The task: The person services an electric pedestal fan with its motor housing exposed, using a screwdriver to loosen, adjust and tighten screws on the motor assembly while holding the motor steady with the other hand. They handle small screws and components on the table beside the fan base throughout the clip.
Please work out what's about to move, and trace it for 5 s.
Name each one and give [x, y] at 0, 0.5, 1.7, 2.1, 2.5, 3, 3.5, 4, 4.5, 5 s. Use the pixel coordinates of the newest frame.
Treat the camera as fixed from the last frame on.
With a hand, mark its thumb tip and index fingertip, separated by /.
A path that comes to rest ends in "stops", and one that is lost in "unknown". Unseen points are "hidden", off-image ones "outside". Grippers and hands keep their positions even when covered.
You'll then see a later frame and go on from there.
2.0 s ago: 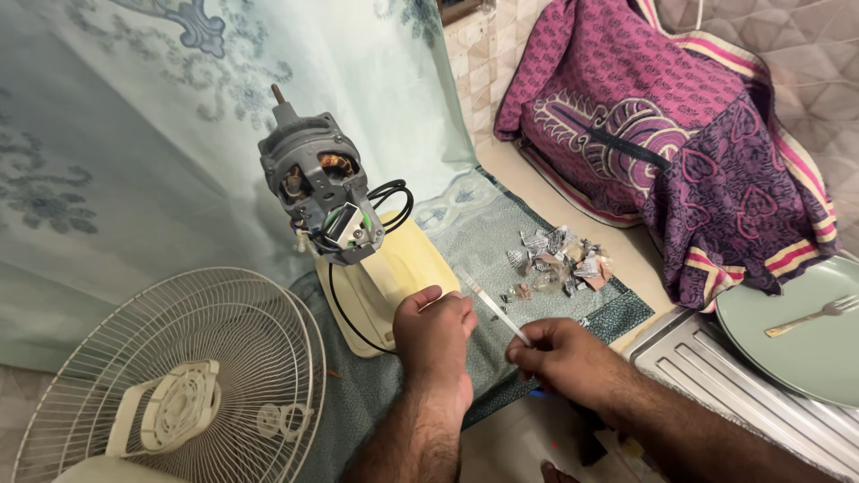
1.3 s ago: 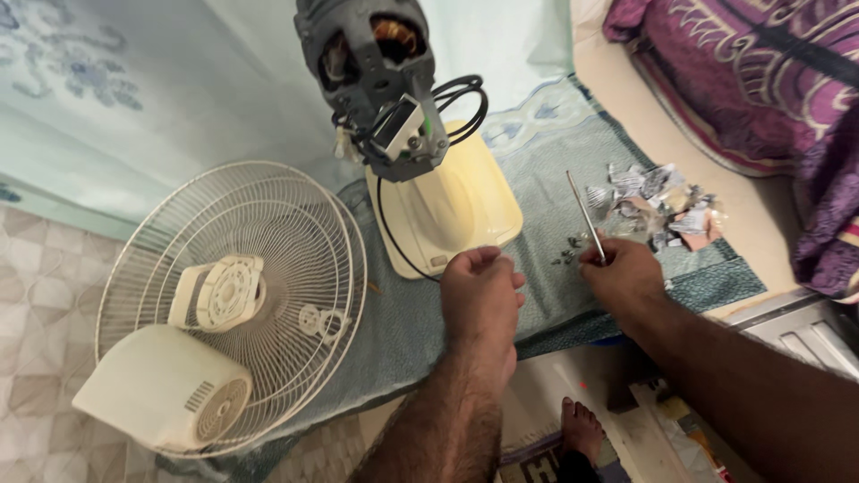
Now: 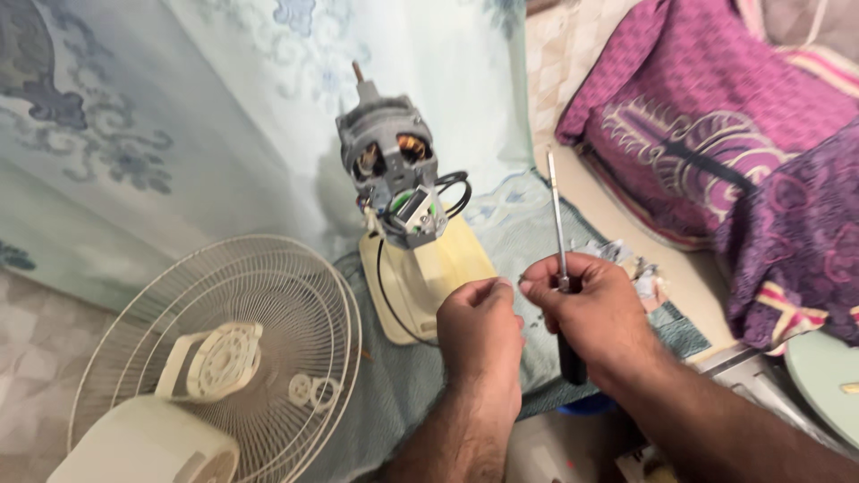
black-handled screwdriver: [564, 279] [581, 250] [543, 292] [585, 348] [558, 333] [553, 306] [547, 300] [552, 288] [554, 251] [555, 273]
small metal screw: [523, 279] [527, 256] [465, 187] [481, 205] [465, 199] [440, 184] [435, 180] [437, 179] hidden hidden
left hand: [506, 280]/[514, 284] [521, 244]/[530, 250] [450, 184]/[464, 182] [469, 207]/[481, 206] [457, 217]/[467, 206] [500, 195]/[458, 185] [516, 200]/[445, 183] [493, 225]/[463, 214] [404, 204]/[350, 179] [437, 206]/[341, 136]
right hand: [523, 288]/[528, 287] [521, 263]/[528, 262] [539, 291]/[529, 354] [560, 331]/[554, 378] [536, 320]/[526, 359] [523, 285]/[525, 318] [518, 284]/[505, 305] [520, 272]/[524, 304] [523, 256]/[540, 279] [529, 274]/[523, 285]

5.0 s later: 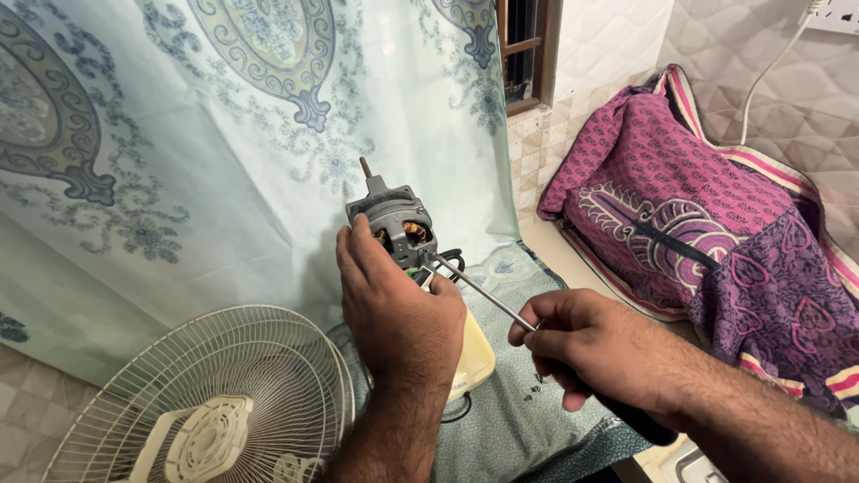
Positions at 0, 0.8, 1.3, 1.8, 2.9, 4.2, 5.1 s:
black-handled screwdriver: [548, 343] [544, 320] [542, 318] [538, 347] [521, 367] stops
left hand: [436, 279]/[353, 216] [414, 267]/[336, 224] [408, 269]/[338, 226] [415, 271]/[341, 225] [434, 283]/[357, 217] [437, 288]/[363, 218] [437, 286]/[365, 219]
right hand: [523, 344]/[518, 355] [526, 323]/[507, 325] [528, 323]/[499, 318] [518, 339]/[482, 337] [495, 332]/[461, 348] [494, 321]/[487, 338] [490, 322]/[480, 339]

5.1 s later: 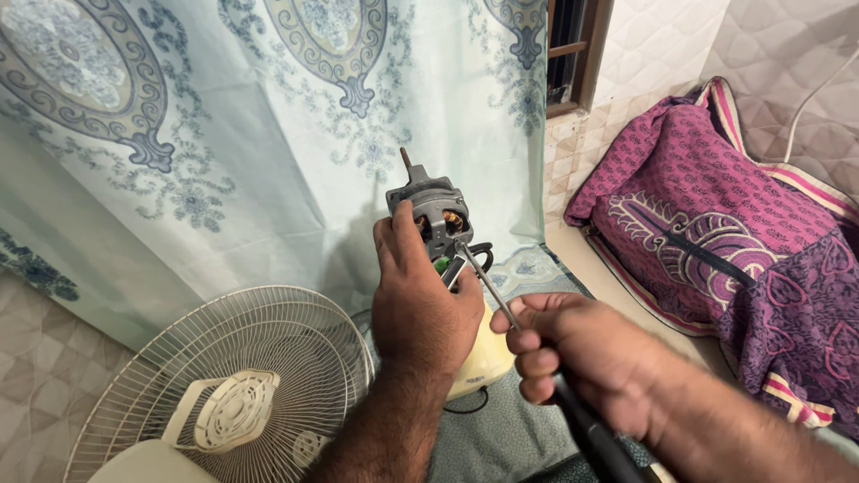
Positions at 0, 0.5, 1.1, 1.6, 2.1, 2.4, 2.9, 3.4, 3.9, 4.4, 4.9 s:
black-handled screwdriver: [542, 362] [549, 363] [542, 352] [541, 349] [529, 353] [541, 350] [532, 355] [528, 352] [567, 334] [535, 360] [533, 354]
left hand: [465, 275]/[401, 203] [467, 278]/[402, 201] [471, 280]/[406, 195] [471, 281]/[406, 199] [473, 282]/[408, 195] [472, 283]/[409, 194] [471, 281]/[406, 198] [470, 280]/[402, 197] [461, 263]/[404, 195] [459, 271]/[402, 200] [454, 297]/[396, 200]
right hand: [515, 315]/[503, 330] [512, 295]/[510, 318] [508, 293]/[499, 308] [511, 290]/[503, 301] [497, 294]/[501, 318] [510, 282]/[497, 294] [495, 289]/[489, 307] [488, 278]/[486, 296] [497, 265]/[496, 275] [479, 275]/[485, 303] [488, 278]/[482, 284]

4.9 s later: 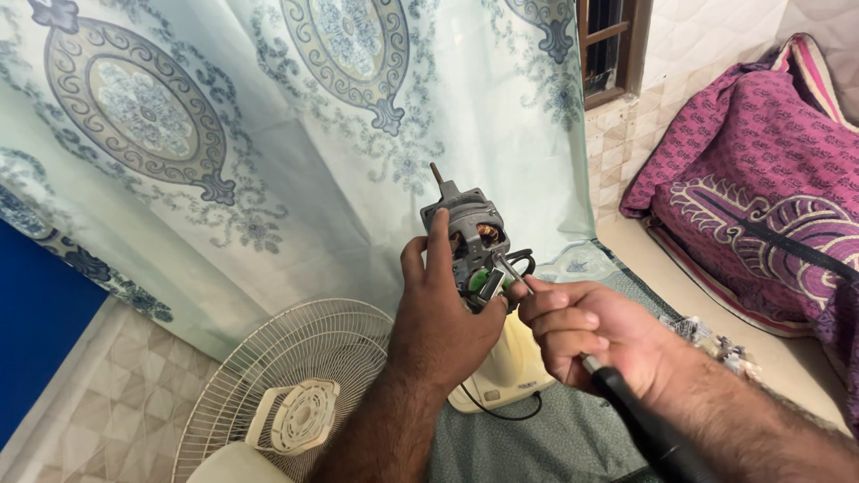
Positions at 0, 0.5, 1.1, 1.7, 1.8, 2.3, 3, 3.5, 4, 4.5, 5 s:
black-handled screwdriver: [587, 360] [578, 373] [577, 372] [603, 371] [604, 368] [622, 360] [618, 360] stops
left hand: [499, 303]/[434, 209] [498, 296]/[408, 237] [566, 376]/[570, 364] [597, 365]/[603, 366] [596, 362]/[605, 363] [463, 230]/[443, 215] [489, 196]/[494, 172] [489, 197]/[495, 178] [485, 198]/[491, 178] stops
right hand: [534, 281]/[528, 288] [511, 283]/[517, 304] [508, 274]/[522, 304] [601, 353]/[612, 367] [611, 365]/[615, 357] [629, 404]/[633, 359] [642, 380]/[627, 378] [642, 373]/[618, 356] [624, 375]/[605, 350] [628, 366]/[594, 349] [633, 367]/[602, 352]

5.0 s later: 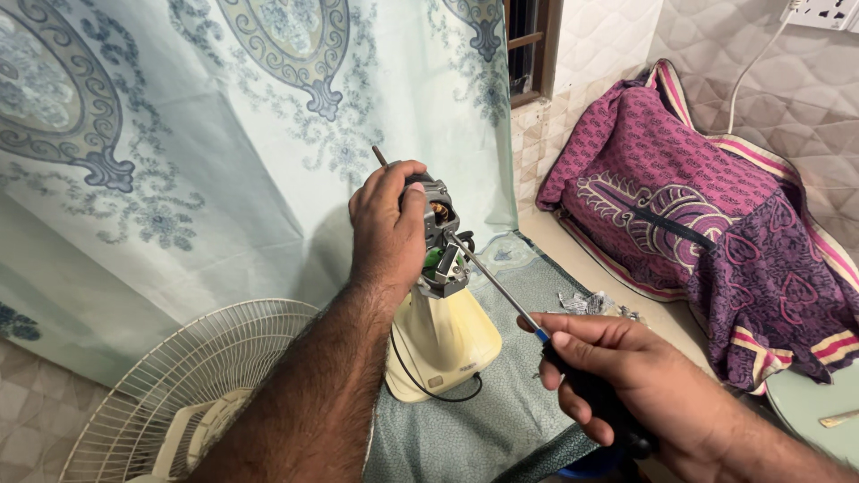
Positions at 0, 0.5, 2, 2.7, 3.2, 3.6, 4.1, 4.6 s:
black-handled screwdriver: [544, 338] [554, 323] [551, 330] [559, 324] [565, 319] [565, 320] [551, 330] [543, 333]
left hand: [416, 191]/[421, 172] [415, 190]/[418, 168] [471, 282]/[413, 171] [473, 279]/[415, 174] stops
right hand: [562, 341]/[534, 331] [552, 347]/[552, 306] [569, 359]/[553, 327] [601, 346]/[577, 331] [586, 347]/[588, 340] [592, 340]/[582, 321] [577, 353]/[570, 349] [573, 360]/[561, 376]

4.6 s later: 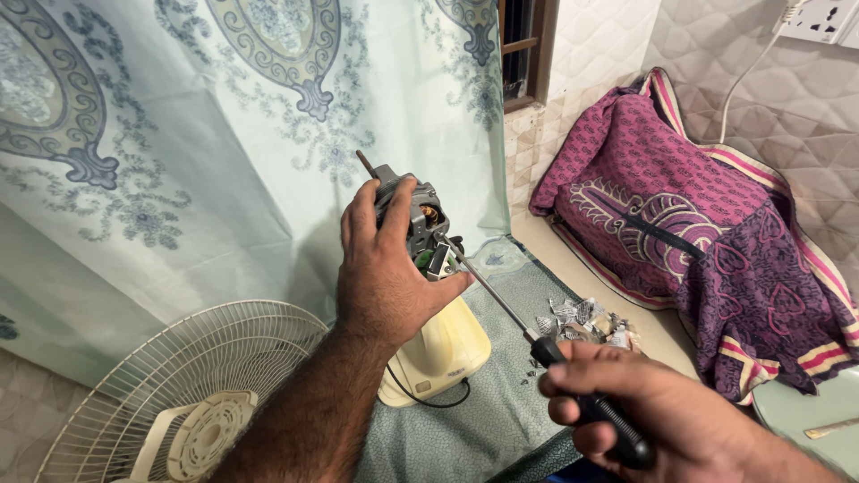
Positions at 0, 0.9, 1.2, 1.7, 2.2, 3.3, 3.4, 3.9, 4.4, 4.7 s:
right hand: [563, 367]/[551, 384] [569, 360]/[573, 373] [565, 353]/[558, 377] [558, 352]/[557, 368] [574, 343]/[551, 370] [574, 341]/[541, 375] [566, 350]/[539, 379] [556, 367]/[563, 380] [563, 357]/[555, 367] [557, 351]/[554, 371]

